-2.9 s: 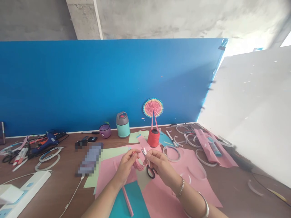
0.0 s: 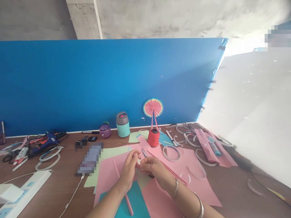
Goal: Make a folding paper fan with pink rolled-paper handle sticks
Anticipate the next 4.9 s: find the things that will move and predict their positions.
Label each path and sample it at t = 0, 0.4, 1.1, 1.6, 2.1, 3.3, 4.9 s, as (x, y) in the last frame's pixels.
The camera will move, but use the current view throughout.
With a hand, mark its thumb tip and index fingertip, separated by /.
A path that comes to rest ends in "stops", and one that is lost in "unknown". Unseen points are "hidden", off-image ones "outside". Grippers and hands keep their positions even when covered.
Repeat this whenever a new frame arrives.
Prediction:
left hand: (138, 152)/(141, 156) (138, 153)/(141, 156) (137, 151)/(140, 156) (137, 152)/(140, 156) (137, 152)/(139, 157) (134, 150)/(136, 150) (135, 149)/(141, 150)
right hand: (141, 166)/(142, 168) (141, 167)/(142, 169) (139, 168)/(141, 166) (140, 169)/(141, 171) (139, 169)/(141, 171) (139, 170)/(138, 164) (138, 163)/(141, 150)

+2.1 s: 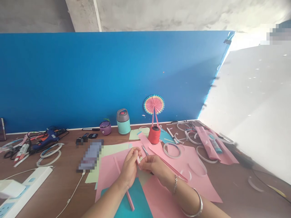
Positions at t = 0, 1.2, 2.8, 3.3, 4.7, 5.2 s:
pleated pink paper fan: (138, 161) (137, 159) (138, 159) (140, 156) (142, 148) (145, 151)
left hand: (138, 149)/(140, 154) (135, 147)/(137, 148) (136, 146)/(142, 147) (137, 147)/(142, 148) (138, 153)/(144, 150) (141, 155)/(145, 153)
right hand: (140, 166)/(142, 168) (140, 167)/(139, 161) (139, 160)/(142, 147) (140, 159)/(137, 159) (146, 153)/(145, 152) (147, 152)/(149, 149)

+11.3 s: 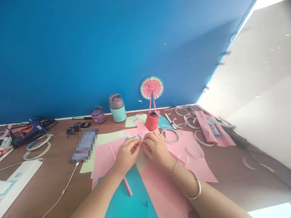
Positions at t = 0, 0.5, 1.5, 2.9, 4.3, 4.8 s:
pleated pink paper fan: (140, 142) (140, 142) (123, 133) (132, 138) (136, 141) (137, 140)
pink rolled-paper handle stick: (174, 156) (174, 156) (174, 156) (145, 142) stops
left hand: (139, 145)/(143, 142) (140, 146)/(143, 142) (125, 135)/(124, 130) (131, 140)/(135, 134) (137, 144)/(139, 136) (139, 143)/(141, 137)
right hand: (145, 143)/(143, 147) (146, 144)/(143, 146) (166, 125)/(164, 127) (144, 140)/(140, 141) (143, 140)/(146, 145) (143, 140)/(146, 145)

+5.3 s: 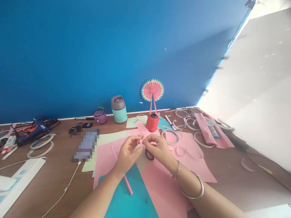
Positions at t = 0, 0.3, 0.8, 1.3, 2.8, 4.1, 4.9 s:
left hand: (144, 146)/(142, 140) (142, 143)/(142, 139) (140, 143)/(141, 137) (140, 143)/(141, 138) (142, 145)/(142, 139) (131, 136)/(133, 132) (134, 136)/(135, 135)

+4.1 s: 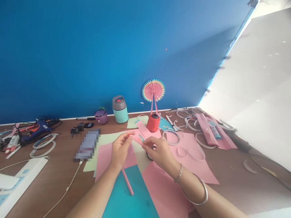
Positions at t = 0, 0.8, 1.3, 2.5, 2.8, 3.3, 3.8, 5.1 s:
pleated pink paper fan: (136, 139) (137, 140) (139, 143) (138, 143) (139, 143) (140, 142) (137, 135) (129, 132)
pink rolled-paper handle stick: (142, 144) (143, 144) (145, 148) (155, 168) (156, 168) (155, 164) (145, 140) (104, 166)
left hand: (132, 136)/(134, 133) (134, 136)/(136, 135) (135, 138)/(137, 136) (141, 142)/(143, 145) (141, 143)/(144, 145) (134, 139)/(137, 137) (130, 135)/(128, 127) (123, 132)/(123, 125)
right hand: (144, 145)/(143, 146) (145, 144)/(146, 143) (144, 148)/(141, 140) (140, 150)/(138, 143) (141, 147)/(141, 148) (140, 153)/(141, 132) (146, 143)/(150, 150) (153, 143)/(151, 144)

